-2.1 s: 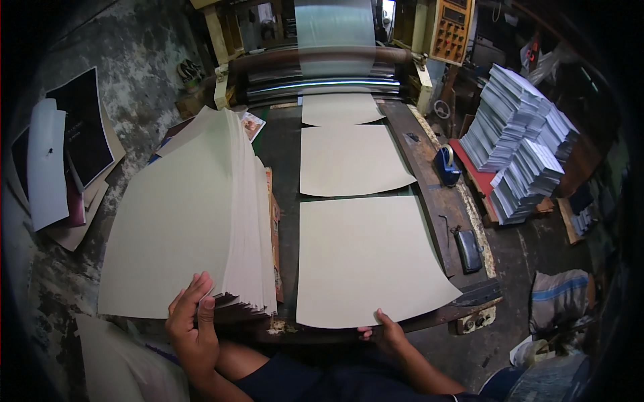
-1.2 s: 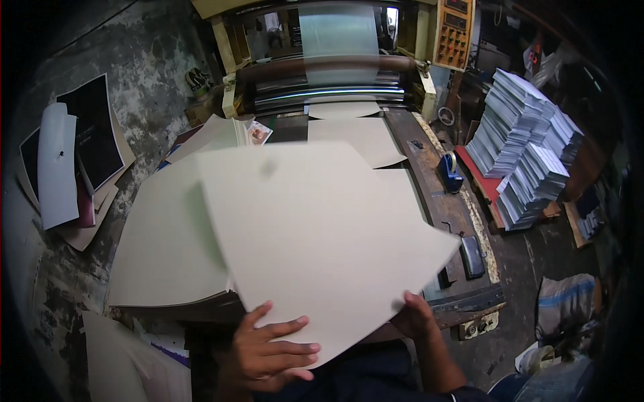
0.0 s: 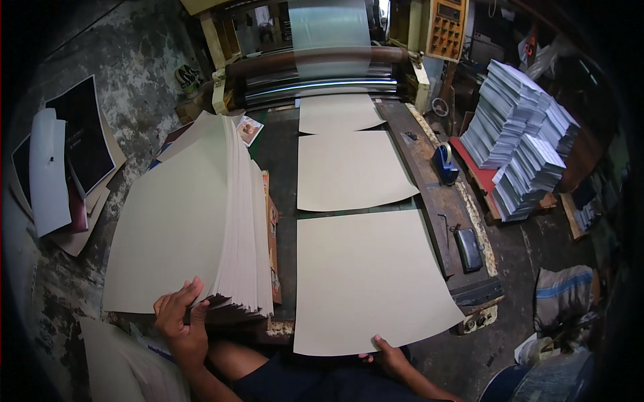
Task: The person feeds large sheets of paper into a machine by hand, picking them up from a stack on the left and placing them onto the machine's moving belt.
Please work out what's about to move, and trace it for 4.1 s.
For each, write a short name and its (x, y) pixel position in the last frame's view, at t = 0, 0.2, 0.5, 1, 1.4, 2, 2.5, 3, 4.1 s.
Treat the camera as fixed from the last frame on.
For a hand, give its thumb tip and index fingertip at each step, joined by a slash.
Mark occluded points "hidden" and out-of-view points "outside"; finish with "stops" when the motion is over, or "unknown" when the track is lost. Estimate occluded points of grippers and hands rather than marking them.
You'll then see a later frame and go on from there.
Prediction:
large beige paper sheet: (367, 281) (369, 268) (364, 246) (368, 139) stops
large beige paper sheet: (171, 226) (175, 224) (171, 224) (262, 223) (348, 252) (370, 294) (370, 276) (364, 239) (358, 198)
large beige paper sheet: hidden hidden hidden hidden (168, 231) (168, 231) (169, 228) (182, 201) (155, 225)
left hand: (207, 299)/(200, 287) (201, 297)/(195, 286) (184, 291)/(190, 295) (239, 357)/(239, 341) (262, 348)/(246, 316) (210, 294)/(200, 279) (191, 287)/(197, 286) (175, 313)/(184, 300) (155, 292)/(174, 290)
right hand: (377, 335)/(365, 340) (380, 321)/(367, 326) (380, 294)/(364, 301) (393, 282)/(370, 276) (379, 307)/(372, 310) (376, 342)/(365, 347) (377, 326)/(364, 331) (374, 300)/(358, 308) (371, 230)/(369, 229)

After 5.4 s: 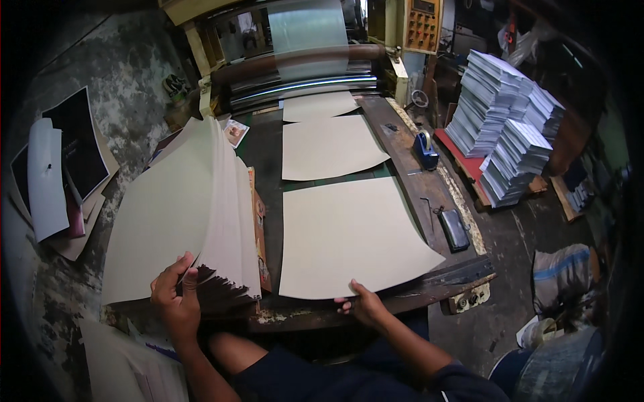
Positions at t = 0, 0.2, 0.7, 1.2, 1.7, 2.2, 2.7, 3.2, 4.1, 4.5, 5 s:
large beige paper sheet: (350, 238) (340, 222) (306, 102) stops
large beige paper sheet: (163, 216) (159, 216) (155, 205) (327, 228) (356, 270) (343, 233) (327, 154) stops
large beige paper sheet: hidden hidden hidden (160, 214) (160, 214) (155, 212) (145, 204) (189, 176) (358, 274) (352, 244) (319, 125)
large beige paper sheet: hidden hidden hidden hidden hidden hidden hidden hidden (168, 209) (159, 212) (228, 197)
left hand: (195, 269)/(187, 262) (182, 266)/(186, 264) (155, 264)/(169, 256) (257, 330)/(245, 298) (195, 271)/(188, 258) (165, 261)/(174, 264) (113, 255)/(111, 243) (141, 274)/(141, 260) (185, 268)/(183, 262) (174, 253)/(180, 269) (194, 300)/(209, 294)
right hand: (353, 280)/(341, 288) (351, 261)/(338, 269) (346, 241)/(339, 245) (356, 290)/(350, 292) (355, 330)/(347, 333) (353, 282)/(340, 289) (372, 288)/(376, 277) (427, 281)/(438, 268) (363, 330)/(356, 337) (360, 288)/(348, 297) (368, 276)/(356, 275)

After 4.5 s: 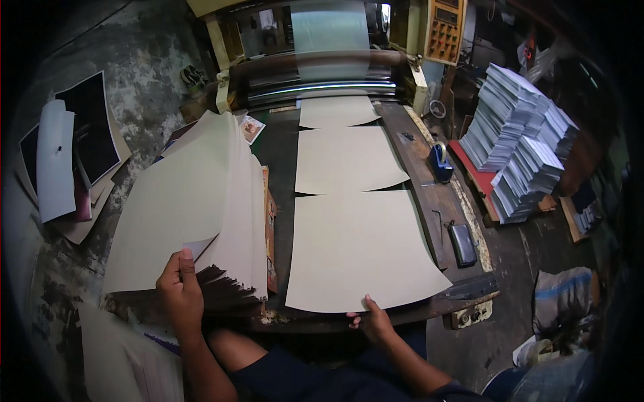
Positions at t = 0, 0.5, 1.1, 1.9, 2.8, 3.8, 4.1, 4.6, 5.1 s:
large beige paper sheet: (362, 251) (310, 120) stops
large beige paper sheet: (171, 206) (245, 199) (362, 286) (359, 281) hidden (350, 188) stops
large beige paper sheet: hidden hidden (170, 210) (174, 209) (229, 251) (359, 293) (361, 291) (349, 266) (354, 237)
left hand: (184, 250)/(188, 265) (203, 302)/(218, 295) (216, 278)/(202, 257) (177, 248)/(183, 255) (282, 325)/(273, 327) (209, 348)/(226, 343) (213, 346)/(219, 342) (192, 225)/(186, 198) (193, 259)/(205, 243)
right hand: (366, 296)/(353, 304) (375, 285)/(363, 283) (370, 330)/(363, 334) (370, 336)/(357, 340) (421, 291)/(395, 272) (372, 349)/(362, 355) (373, 349)/(364, 357) (376, 314)/(362, 321) (378, 279)/(363, 286)

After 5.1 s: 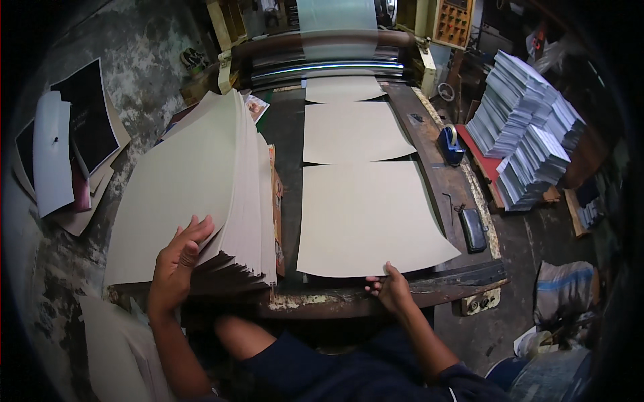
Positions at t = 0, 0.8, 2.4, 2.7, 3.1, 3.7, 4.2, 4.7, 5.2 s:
large beige paper sheet: (367, 218) (354, 86) stops
large beige paper sheet: (176, 196) (287, 199) (370, 103) stops
large beige paper sheet: hidden (133, 236) (245, 177) (329, 220) (376, 265) (376, 284) (374, 252) (378, 155) (378, 155)
large beige paper sheet: hidden hidden hidden (179, 196) (179, 196) (179, 196) (172, 200) (168, 180) (343, 239)
left hand: (198, 244)/(211, 226) (279, 335)/(264, 322) (202, 285)/(218, 272) (305, 351)/(296, 327) (217, 259)/(207, 240) (207, 257)/(200, 242) (205, 254)/(202, 241) (143, 255)/(155, 245) (317, 350)/(322, 343)
right hand: (389, 262)/(373, 269) (411, 260)/(368, 246) (389, 282)/(374, 280) (418, 270)/(395, 265) (384, 315)/(375, 320) (382, 338)/(369, 344) (391, 302)/(373, 308) (396, 296)/(388, 290) (431, 270)/(407, 260)

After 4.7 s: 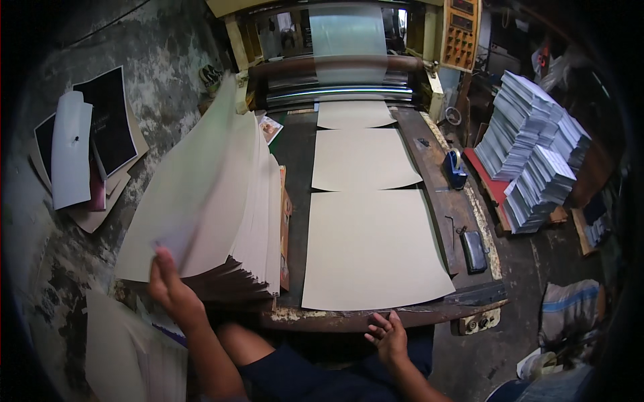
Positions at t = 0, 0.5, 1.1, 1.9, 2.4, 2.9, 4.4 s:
large beige paper sheet: (186, 191) (341, 254) (381, 284) (394, 306) (390, 284) (383, 282) (376, 265)
large beige paper sheet: hidden (327, 368) (348, 335) (414, 228) (414, 219) (370, 131) (370, 131)
left hand: (159, 254)/(171, 247) (309, 350)/(315, 345) (289, 307)/(307, 315) (289, 333)/(303, 345) (290, 308)/(304, 321) (296, 298)/(305, 307) (207, 257)/(208, 253)
right hand: (395, 314)/(388, 308) (426, 287)/(404, 278) (381, 352)/(376, 345) (374, 346)/(372, 340) (358, 325)/(359, 319) (373, 325)/(362, 326) (382, 318)/(368, 322)

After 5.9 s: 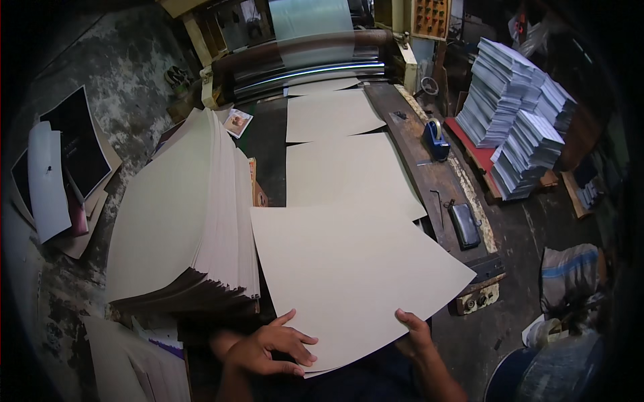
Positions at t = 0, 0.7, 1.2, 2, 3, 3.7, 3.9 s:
large beige paper sheet: (352, 281) (363, 284) (362, 285) (357, 252) (366, 280) (357, 233) (356, 224)
large beige paper sheet: (317, 374) (324, 360) (339, 205) (342, 171) stops
left hand: (302, 372)/(307, 365) (279, 324)/(286, 331) (277, 331)/(284, 338) (284, 299)/(286, 304) (191, 285)/(175, 266) (156, 256)/(166, 265) (142, 261)/(156, 266)
right hand: (399, 311)/(390, 302) (372, 351)/(364, 352) (371, 311)/(367, 311) (359, 310)/(351, 308) (363, 341)/(351, 346) (360, 289)/(345, 296) (359, 283)/(348, 284)

